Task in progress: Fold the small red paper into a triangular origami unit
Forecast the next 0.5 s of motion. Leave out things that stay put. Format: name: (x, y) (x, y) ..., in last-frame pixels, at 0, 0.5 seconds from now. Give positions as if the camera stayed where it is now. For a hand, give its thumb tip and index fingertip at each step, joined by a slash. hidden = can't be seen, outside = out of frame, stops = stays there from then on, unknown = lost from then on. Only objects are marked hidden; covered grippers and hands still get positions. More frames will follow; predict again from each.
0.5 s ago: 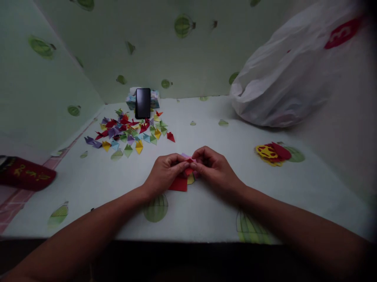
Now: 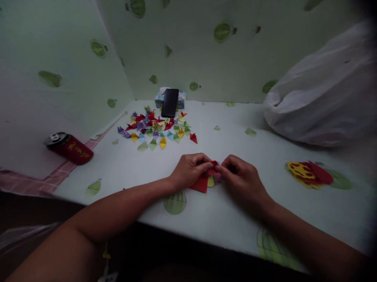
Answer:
right hand: (216, 165)/(224, 175) (175, 183)/(173, 159)

